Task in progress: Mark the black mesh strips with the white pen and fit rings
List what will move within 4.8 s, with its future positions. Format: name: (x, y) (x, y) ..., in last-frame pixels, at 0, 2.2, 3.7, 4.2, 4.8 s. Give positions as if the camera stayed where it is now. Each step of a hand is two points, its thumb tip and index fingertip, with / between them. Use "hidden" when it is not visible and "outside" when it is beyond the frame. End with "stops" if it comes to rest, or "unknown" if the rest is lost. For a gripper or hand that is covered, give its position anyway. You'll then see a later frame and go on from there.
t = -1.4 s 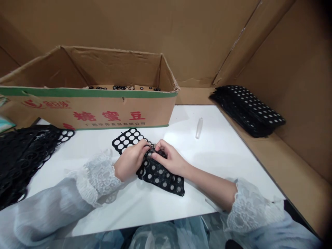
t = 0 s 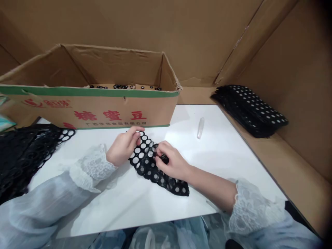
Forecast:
black perforated mesh strip: (150, 162) (155, 165) (154, 161) (153, 163) (158, 165)
right hand: (160, 159)/(163, 158) (164, 153)/(162, 153) (161, 156)/(160, 152) (166, 164)/(160, 158) (166, 159)/(168, 154)

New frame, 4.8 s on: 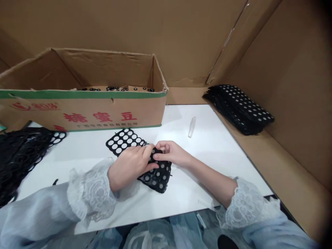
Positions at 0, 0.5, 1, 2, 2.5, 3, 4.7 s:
black perforated mesh strip: (148, 165) (146, 161) (142, 161) (147, 159) (144, 150) (138, 153) (135, 153)
left hand: (157, 165)/(154, 152) (148, 146)/(151, 148) (78, 75)/(74, 75) (152, 148)/(152, 145) (136, 129)/(137, 130) unknown
right hand: (154, 158)/(158, 154) (153, 157)/(159, 154) (160, 165)/(152, 152) (155, 155)/(154, 148) (157, 152)/(161, 148) (156, 151)/(159, 149) (154, 154)/(158, 150)

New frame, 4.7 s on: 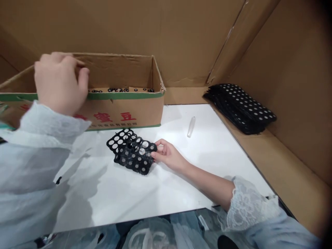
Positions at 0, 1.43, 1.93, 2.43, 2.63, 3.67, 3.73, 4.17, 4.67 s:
black perforated mesh strip: (133, 151) (134, 153) (137, 146) (135, 143) (135, 144) (136, 147) (136, 147) (135, 142) (135, 142)
left hand: (91, 72)/(84, 68) (115, 108)/(115, 108) (110, 101)/(107, 99) (154, 161)/(149, 157) (154, 160)/(151, 153) unknown
right hand: (151, 153)/(156, 148) (152, 151)/(155, 161) (158, 141)/(158, 149) (151, 153)/(160, 150) (154, 149)/(157, 148) (153, 153)/(159, 147) stops

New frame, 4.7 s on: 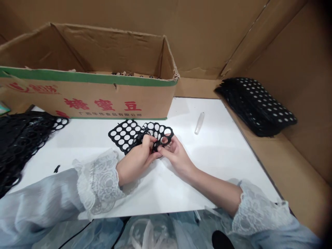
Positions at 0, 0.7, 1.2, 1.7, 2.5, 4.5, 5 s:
black perforated mesh strip: (139, 136) (141, 137) (149, 142) (143, 141) (148, 137) (144, 144) (148, 140)
left hand: (159, 153)/(157, 143) (156, 151)/(154, 145) (129, 115)/(129, 117) (85, 37)/(88, 39) (154, 150)/(155, 142) (93, 71)/(94, 68) (155, 154)/(151, 143)
right hand: (159, 149)/(167, 142) (158, 149)/(161, 148) (161, 148)/(161, 149) (164, 149)/(168, 145) (160, 152)/(161, 144) (157, 149)/(163, 148) (159, 147)/(160, 143)

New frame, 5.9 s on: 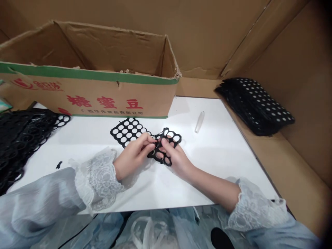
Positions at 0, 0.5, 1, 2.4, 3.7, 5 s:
left hand: (153, 144)/(155, 144) (81, 76)/(87, 71) (89, 55)/(88, 44) (156, 148)/(156, 149) (158, 151)/(158, 147) (154, 151)/(147, 138)
right hand: (161, 140)/(159, 144) (159, 144)/(161, 146) (163, 137)/(161, 144) (159, 145)/(160, 147) (161, 142)/(161, 150) (159, 142)/(156, 146)

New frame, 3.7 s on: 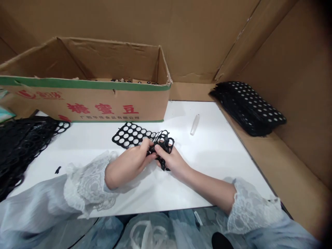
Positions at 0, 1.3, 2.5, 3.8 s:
black perforated mesh strip: (144, 137) (144, 138) (143, 140) (136, 143)
left hand: (154, 153)/(154, 150) (150, 154)/(144, 142) (76, 64)/(76, 60) (95, 145)/(100, 128)
right hand: (156, 144)/(157, 153) (154, 145)/(152, 149) (158, 144)/(154, 146) (169, 134)/(171, 131)

